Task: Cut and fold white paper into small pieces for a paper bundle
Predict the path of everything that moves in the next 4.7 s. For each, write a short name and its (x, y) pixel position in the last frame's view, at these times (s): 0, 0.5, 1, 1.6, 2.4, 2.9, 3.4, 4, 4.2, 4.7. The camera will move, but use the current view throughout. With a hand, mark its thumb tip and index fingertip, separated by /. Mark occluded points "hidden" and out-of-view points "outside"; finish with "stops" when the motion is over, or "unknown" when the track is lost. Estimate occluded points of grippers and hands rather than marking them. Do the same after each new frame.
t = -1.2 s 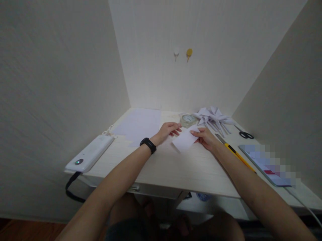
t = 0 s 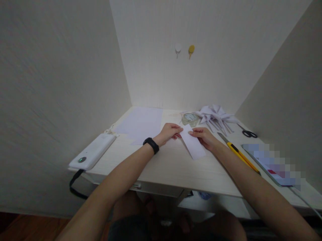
small white paper strip: (192, 142) (192, 142) (193, 142) (192, 137) (186, 129) (187, 131) (185, 135) (186, 135) (187, 134) (184, 137)
left hand: (184, 129)/(183, 131) (184, 130)/(183, 132) (185, 131)/(184, 131) (183, 128)/(182, 128) (177, 122)/(177, 124) (180, 127)/(179, 127) (183, 130)/(182, 128) (182, 131)/(183, 127) (181, 130)/(184, 127) (185, 126)/(184, 131)
right hand: (188, 134)/(187, 133) (188, 133)/(187, 133) (188, 134)/(188, 134) (188, 135)/(187, 134) (190, 133)/(188, 131) (193, 130)/(195, 130) (191, 132)/(189, 129) stops

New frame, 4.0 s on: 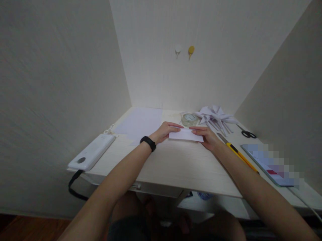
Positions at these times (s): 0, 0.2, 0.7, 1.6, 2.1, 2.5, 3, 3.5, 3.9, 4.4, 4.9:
left hand: (182, 131)/(183, 128) (181, 131)/(184, 127) (184, 127)/(184, 132) (186, 134)/(184, 135) (183, 135)/(183, 133) (183, 133)/(182, 134) (184, 133)/(183, 134) (183, 134)/(184, 134) (182, 135)/(184, 132) (181, 133)/(184, 130) (179, 133)/(183, 130)

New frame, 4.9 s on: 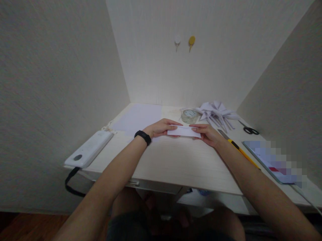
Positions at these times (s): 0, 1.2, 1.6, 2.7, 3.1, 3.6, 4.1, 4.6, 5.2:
left hand: (178, 130)/(182, 126) (183, 128)/(183, 126) (184, 131)/(185, 127) (184, 130)/(187, 127) (182, 130)/(187, 127) (184, 128)/(187, 128) (184, 131)/(185, 128) stops

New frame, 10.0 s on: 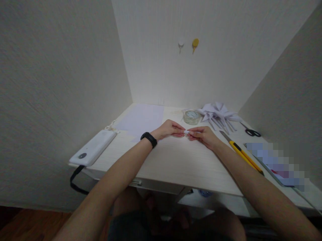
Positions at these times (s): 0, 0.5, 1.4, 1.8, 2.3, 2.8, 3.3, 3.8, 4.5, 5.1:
small white paper strip: (186, 132) (186, 132) (186, 131) (186, 130) (186, 131) (186, 128) (179, 132) (179, 122) (183, 116) (184, 115)
yellow utility knife: (243, 154) (243, 154) (243, 154) (243, 154) (243, 154) (243, 154) (243, 154) (239, 149) (234, 144) (200, 134)
left hand: (186, 133)/(185, 131) (186, 135)/(186, 133) (184, 134)/(185, 131) (184, 133)/(185, 131) (185, 133)/(186, 131) (184, 130)/(184, 128) (186, 133)/(185, 125) (180, 122)/(178, 124) (185, 118)/(183, 119) (184, 117)/(182, 119)
right hand: (189, 133)/(188, 131) (189, 134)/(188, 131) (188, 133)/(188, 131) (188, 131)/(188, 132) (188, 133)/(189, 131) (188, 130)/(189, 128) (185, 132)/(185, 131) (206, 123)/(205, 126) (230, 145)/(231, 146) (197, 134)/(197, 134)

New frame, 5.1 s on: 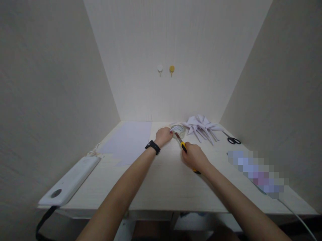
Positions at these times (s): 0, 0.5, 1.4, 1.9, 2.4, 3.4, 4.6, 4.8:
small white paper strip: (172, 131) (172, 131) (171, 130) (172, 130) (172, 131) (166, 133) (173, 148) (172, 145)
yellow utility knife: (187, 151) (186, 150) (191, 156) stops
left hand: (172, 133)/(170, 134) (172, 133)/(170, 134) (169, 132)/(168, 132) (169, 132)/(168, 132) (168, 133)/(167, 133) (174, 144)/(174, 142) (175, 159)/(175, 160) (175, 150)/(175, 148)
right hand: (185, 150)/(185, 149) (184, 149)/(185, 149) (187, 155)/(189, 156) (183, 145)/(184, 137) (180, 138)/(179, 137) (171, 140)/(172, 140) (173, 148)/(169, 139) (176, 143)/(176, 135)

